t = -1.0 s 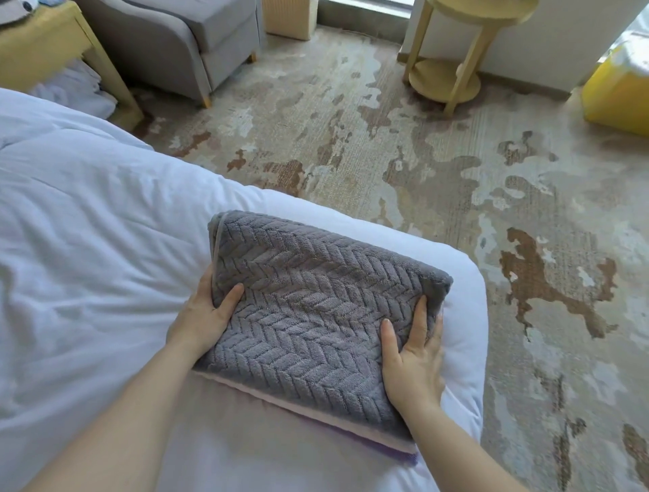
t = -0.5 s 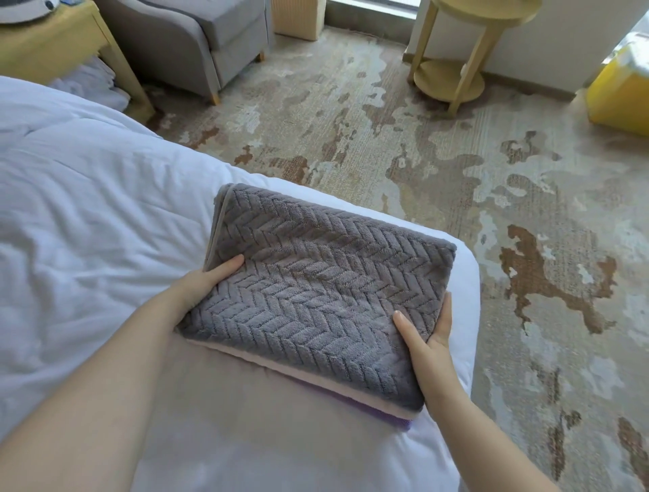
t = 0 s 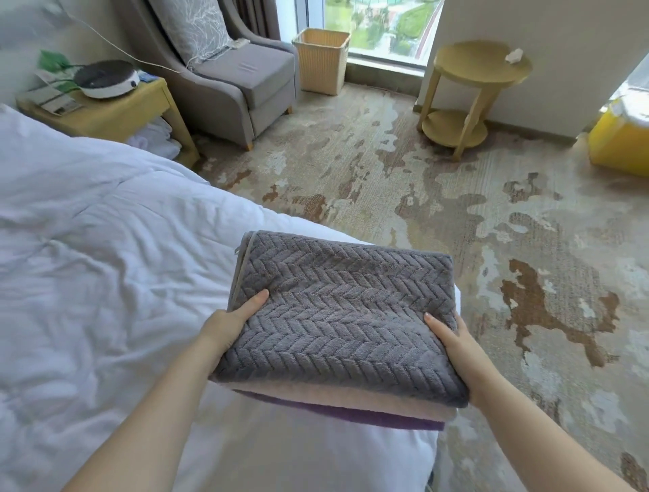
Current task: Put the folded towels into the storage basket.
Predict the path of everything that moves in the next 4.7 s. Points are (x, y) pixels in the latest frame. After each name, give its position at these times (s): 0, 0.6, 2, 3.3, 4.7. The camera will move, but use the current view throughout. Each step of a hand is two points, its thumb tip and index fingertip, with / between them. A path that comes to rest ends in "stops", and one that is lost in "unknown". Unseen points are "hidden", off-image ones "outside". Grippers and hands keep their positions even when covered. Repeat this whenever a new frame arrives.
stack of folded towels, gray on top: (343, 320) (482, 230) outside outside outside
left hand: (269, 293)/(260, 317) (411, 196)/(367, 240) outside/(433, 5) outside outside
right hand: (423, 314)/(434, 304) (601, 201)/(581, 199) outside outside outside

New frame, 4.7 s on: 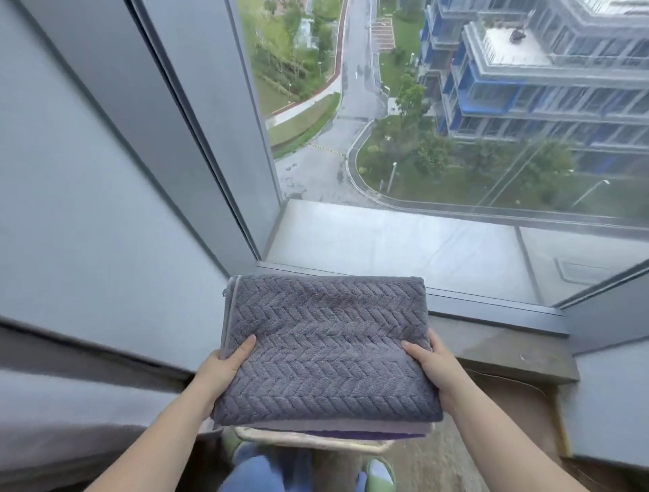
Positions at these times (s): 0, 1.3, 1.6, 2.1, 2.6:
stack of folded towels, gray on top: (328, 351) (317, 381) stops
left hand: (260, 338)/(254, 352) (282, 367)/(267, 378) (287, 369)/(272, 377) (302, 372)/(279, 344) (295, 402)/(295, 348)
right hand: (400, 345)/(405, 329) (359, 378)/(365, 369) (356, 377)/(363, 373) (349, 377)/(369, 357) (331, 388)/(355, 353)

